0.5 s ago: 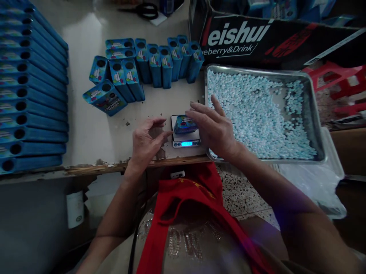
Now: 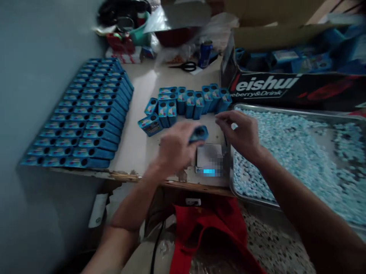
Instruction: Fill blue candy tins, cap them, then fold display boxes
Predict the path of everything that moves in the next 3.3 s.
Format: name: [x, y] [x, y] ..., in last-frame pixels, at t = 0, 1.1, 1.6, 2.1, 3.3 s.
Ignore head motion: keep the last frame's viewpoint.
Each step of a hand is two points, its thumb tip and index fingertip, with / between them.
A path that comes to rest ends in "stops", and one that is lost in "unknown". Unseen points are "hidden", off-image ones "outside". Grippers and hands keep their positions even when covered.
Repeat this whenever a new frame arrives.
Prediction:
blue candy tin: [150, 125] [217, 146] [216, 148] [216, 148] [235, 146]
left hand: [200, 137]/[200, 124] [135, 69]/[130, 70] unknown
right hand: [215, 119]/[211, 119] [220, 149]/[218, 154] [253, 165]/[261, 150] unknown

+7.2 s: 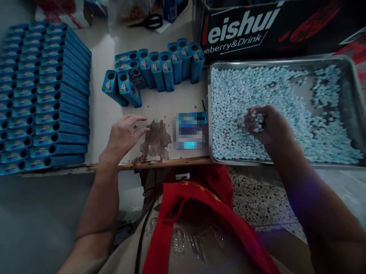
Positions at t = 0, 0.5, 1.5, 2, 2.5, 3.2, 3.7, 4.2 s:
blue candy tin: [192, 121] [192, 121] [219, 111] [218, 112] [188, 123] [189, 123] stops
handful of pale blue candies: [257, 122] [244, 116] [264, 92] hidden hidden hidden hidden hidden
left hand: [152, 130]/[147, 120] [176, 135]/[170, 114] [221, 120]/[219, 103] [221, 120]/[217, 105] [190, 131]/[180, 113] [169, 133]/[163, 122] [172, 135]/[165, 121] [200, 136]/[194, 111]
right hand: [252, 112]/[250, 118] [243, 109]/[248, 104] [305, 51]/[264, 76] [307, 54]/[276, 76] [239, 113]/[244, 112] [233, 111]/[237, 112] [227, 108]/[229, 115] [219, 102]/[219, 108]

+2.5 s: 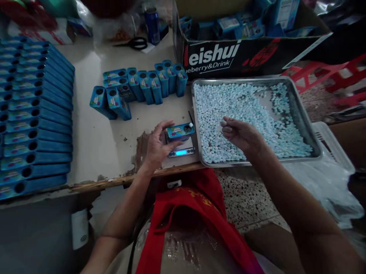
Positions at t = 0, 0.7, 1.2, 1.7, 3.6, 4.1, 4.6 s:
blue candy tin: [180, 132] [181, 133] [181, 133] [183, 132] [31, 8] hidden hidden
left hand: [183, 140]/[172, 124] [163, 143]/[157, 133] [167, 145]/[159, 132] [193, 144]/[185, 122] [28, 3]/outside unknown
right hand: [223, 121]/[227, 120] [218, 120]/[221, 121] [213, 118]/[215, 124] [206, 114]/[206, 119] unknown

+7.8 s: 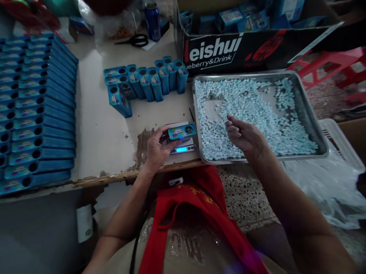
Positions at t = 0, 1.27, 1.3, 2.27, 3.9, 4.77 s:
blue candy tin: [182, 132] [183, 134] [183, 134] [217, 114] [191, 114] [180, 134]
left hand: [183, 141]/[174, 128] [171, 143]/[162, 129] [172, 143]/[163, 129] [217, 119]/[222, 118] [187, 122]/[182, 112] [142, 152]/[126, 138]
right hand: [228, 119]/[228, 120] [213, 126]/[213, 126] [213, 126]/[213, 126] unknown

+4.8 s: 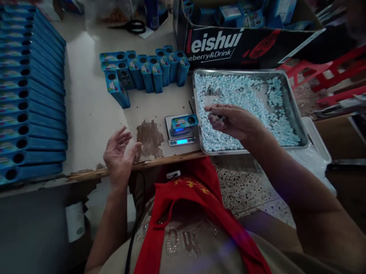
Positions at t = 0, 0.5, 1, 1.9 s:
right hand: [207, 110]/[205, 108] [189, 111]/[192, 118] [189, 110]/[190, 117] [182, 52]/[180, 57]

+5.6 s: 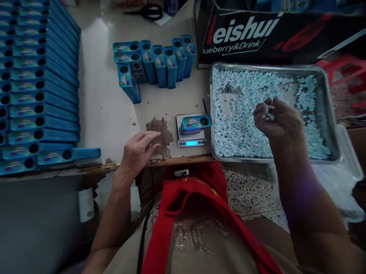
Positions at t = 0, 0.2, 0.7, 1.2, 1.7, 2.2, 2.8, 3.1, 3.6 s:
blue candy tin: [195, 124] [195, 124] [208, 120] [227, 110] [193, 125] stops
handful of pale blue candies: [269, 113] [251, 116] [252, 99] [263, 93] [244, 121] [238, 118] hidden hidden hidden
left hand: [161, 144]/[162, 135] [174, 138]/[170, 120] [209, 127]/[206, 113] [228, 118]/[228, 102] [197, 133]/[186, 120] [151, 135]/[139, 122] [155, 140]/[147, 128] [163, 140]/[156, 129] [165, 140]/[159, 128]
right hand: [264, 95]/[268, 104] [248, 105]/[250, 114] [265, 77]/[246, 95] [287, 59]/[264, 77] [240, 114]/[241, 113] [228, 108]/[231, 107] [212, 112]/[214, 113] [199, 124]/[204, 121] [225, 110]/[228, 104]

